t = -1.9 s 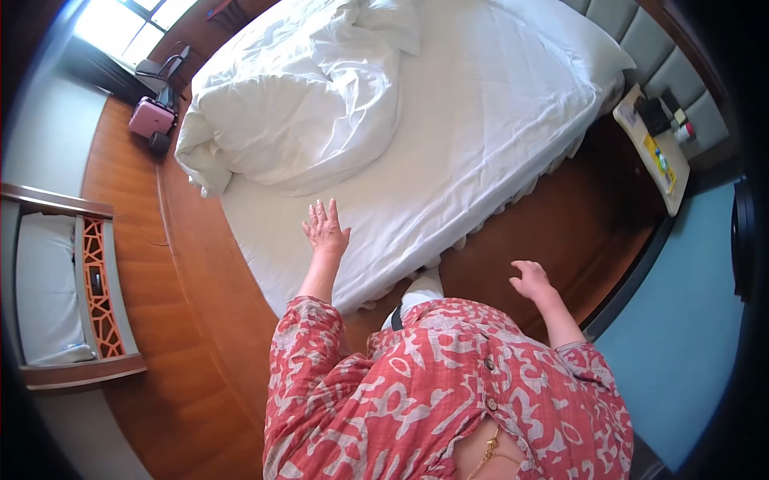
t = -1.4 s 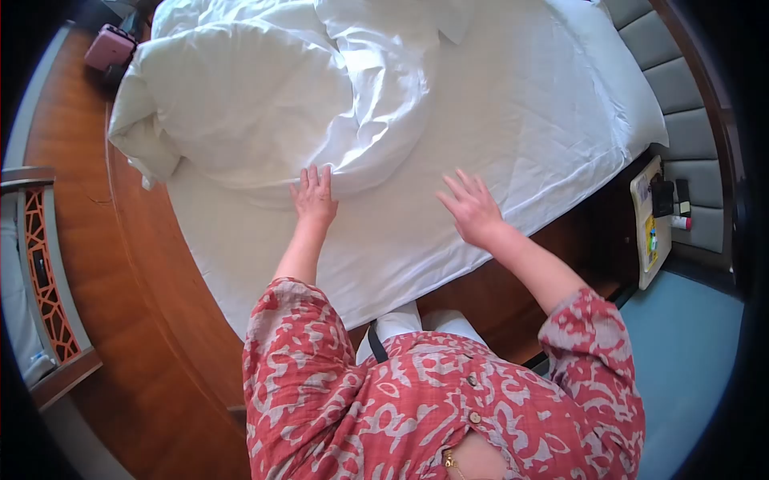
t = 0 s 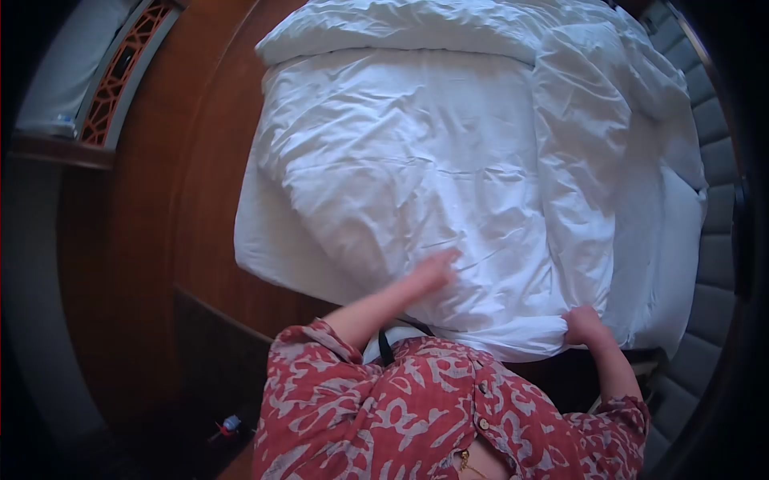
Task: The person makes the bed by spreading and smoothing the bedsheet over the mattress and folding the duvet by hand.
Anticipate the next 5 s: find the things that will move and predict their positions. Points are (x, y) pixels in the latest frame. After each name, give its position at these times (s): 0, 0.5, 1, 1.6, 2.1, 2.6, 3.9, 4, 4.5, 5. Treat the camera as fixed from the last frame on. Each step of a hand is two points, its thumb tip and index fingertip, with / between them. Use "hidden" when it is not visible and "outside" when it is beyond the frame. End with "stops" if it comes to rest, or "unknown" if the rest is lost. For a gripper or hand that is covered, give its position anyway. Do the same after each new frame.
white duvet: (445, 168) (369, 152) (346, 165) (332, 149) (277, 166) (346, 182) (575, 195) (575, 194) (589, 192) (669, 255)
left hand: (454, 270)/(458, 252) (318, 218)/(328, 196) (333, 234)/(344, 213) (368, 201)/(379, 205) (229, 237)/(214, 229) (290, 253)/(280, 236) (552, 288)/(562, 257) (548, 279)/(559, 263) (565, 286)/(569, 259) (586, 342)/(595, 333)
right hand: (570, 334)/(568, 328) (401, 279)/(391, 252) (389, 263)/(386, 254) (398, 196)/(380, 193) (419, 221)/(410, 217) (399, 290)/(395, 266) (596, 239)/(591, 223) (595, 235)/(588, 219) (595, 225)/(593, 226) (624, 361)/(624, 357)

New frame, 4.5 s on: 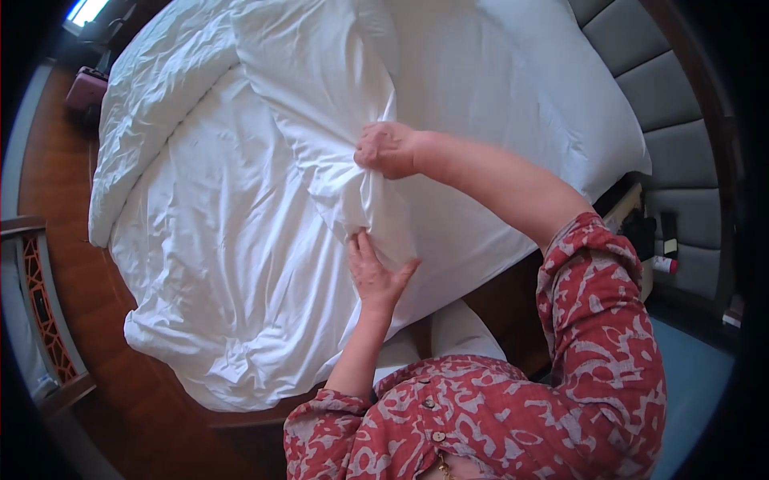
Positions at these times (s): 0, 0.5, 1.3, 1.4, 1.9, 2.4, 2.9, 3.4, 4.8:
white duvet: (246, 192) (376, 137) (425, 123) (425, 126) (482, 120) (457, 138) (476, 122) (443, 128) (438, 170)
left hand: (395, 254)/(364, 231) (495, 277)/(501, 257) (532, 258)/(518, 233) (530, 257)/(516, 228) (523, 248)/(516, 220) (524, 258)/(518, 228) (521, 255)/(513, 227) (521, 253)/(512, 228) (481, 286)/(480, 278)
right hand: (376, 160)/(376, 162) (571, 258)/(568, 253) (538, 115)/(543, 102) (530, 121)/(531, 108) (645, 185)/(649, 186) (620, 149)/(620, 149) (595, 149)/(577, 133) (550, 140)/(552, 125) (559, 221)/(556, 222)

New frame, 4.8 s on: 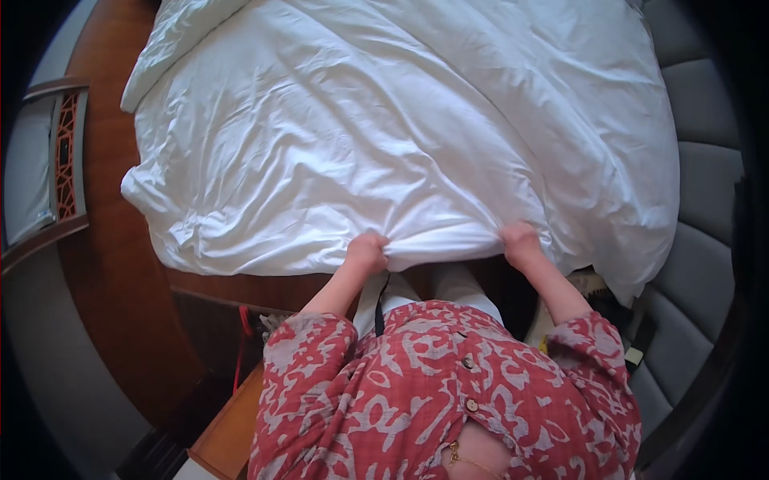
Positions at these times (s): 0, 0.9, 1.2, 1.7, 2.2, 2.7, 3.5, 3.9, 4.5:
white duvet: (384, 126) (299, 139) (220, 175) (274, 82) (274, 82) (136, 215) (139, 188) (165, 161) (123, 155)
left hand: (378, 254)/(383, 247) (289, 315)/(290, 307) (252, 341)/(253, 336) (227, 352)/(228, 349) (218, 352)/(220, 350) (168, 329)/(169, 327) (152, 282)/(155, 280) (122, 220)/(124, 217) (114, 167)/(118, 160)
right hand: (507, 241)/(503, 240) (439, 289)/(443, 282) (310, 288)/(313, 277) (270, 274)/(277, 271) (176, 266)/(180, 262) (160, 264)/(164, 254) (156, 248)/(159, 243) (169, 265)/(173, 262) (132, 213)/(133, 212)

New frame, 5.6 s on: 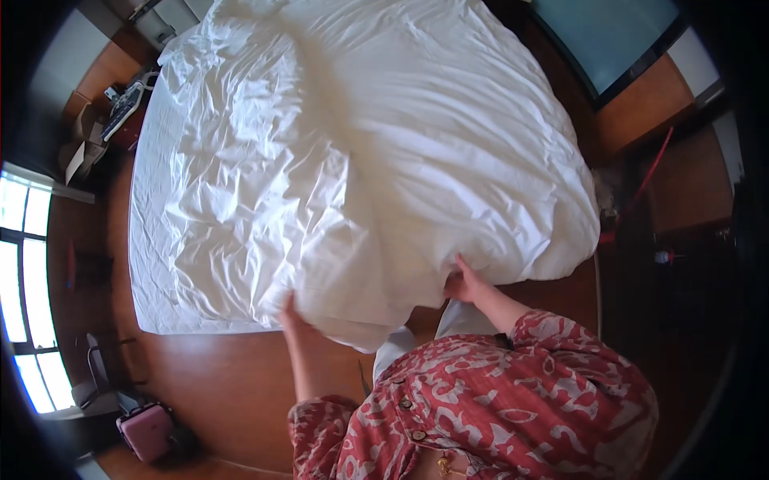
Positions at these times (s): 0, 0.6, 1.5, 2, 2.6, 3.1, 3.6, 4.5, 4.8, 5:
white duvet: (367, 156) (346, 193) (462, 163) (451, 149) (460, 128) (508, 117) (505, 115) (448, 156) (403, 190) (365, 196)
left hand: (291, 293)/(300, 285) (200, 367)/(200, 372) (467, 290)/(466, 267) (464, 283)/(460, 269) (474, 276)/(469, 264) (554, 226)/(545, 209) (549, 241)/(543, 226) (516, 284)/(509, 278) (463, 302)/(453, 294) (419, 359)/(409, 353)
right hand: (457, 256)/(446, 270) (432, 305)/(432, 306) (532, 263)/(532, 274) (532, 299)/(530, 299) (582, 241)/(581, 245) (594, 198)/(596, 197) (600, 231)/(601, 234) (579, 257)/(573, 248) (548, 243)/(546, 227) (495, 270)/(495, 253)

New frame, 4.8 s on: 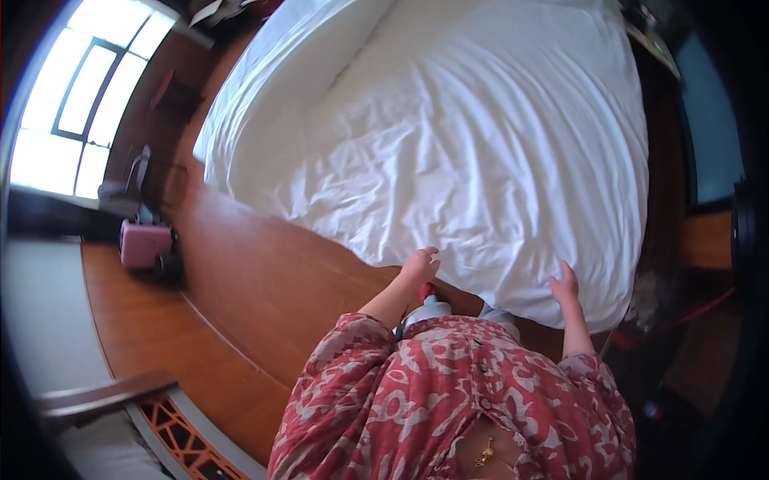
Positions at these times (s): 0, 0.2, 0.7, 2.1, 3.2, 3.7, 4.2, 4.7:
white duvet: (445, 138) (415, 130) (374, 103) (236, 93) (226, 96) (237, 107) (237, 108) (281, 121)
left hand: (437, 263)/(435, 252) (366, 280)/(364, 271) (287, 273)/(287, 269) (204, 196)/(207, 195) (209, 131)/(217, 133) (151, 144)/(156, 140) (196, 130)/(199, 118) (190, 159)/(197, 155)
right hand: (553, 277)/(562, 262) (488, 262)/(500, 250) (455, 246)/(463, 242) (196, 173)/(196, 162) (196, 143)/(192, 142) (201, 169)/(204, 168) (225, 143)/(229, 135) (206, 193)/(209, 191)

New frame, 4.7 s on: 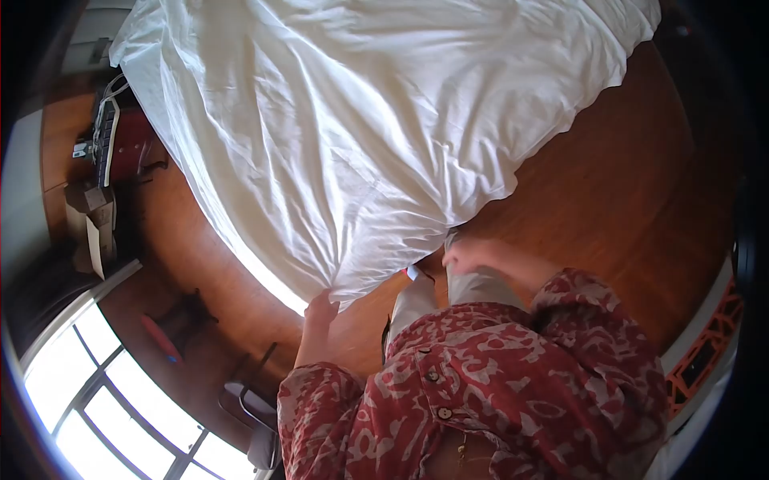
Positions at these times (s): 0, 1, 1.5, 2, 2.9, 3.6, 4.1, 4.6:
white duvet: (373, 102) (283, 145) (281, 123) (242, 125) (278, 73) (184, 36) (196, 28) (135, 38)
left hand: (337, 303)/(330, 289) (286, 278)/(279, 262) (284, 291)/(281, 276) (227, 284)/(228, 279) (168, 190)/(173, 184) (152, 93)/(154, 75) (143, 82)/(148, 65) (122, 89)/(128, 81)
right hand: (458, 269)/(449, 268) (303, 271)/(300, 258) (317, 282)/(313, 268) (281, 289)/(291, 273) (276, 275)/(297, 262) (157, 107)/(165, 89) (178, 76)/(185, 70) (109, 137)/(115, 130)

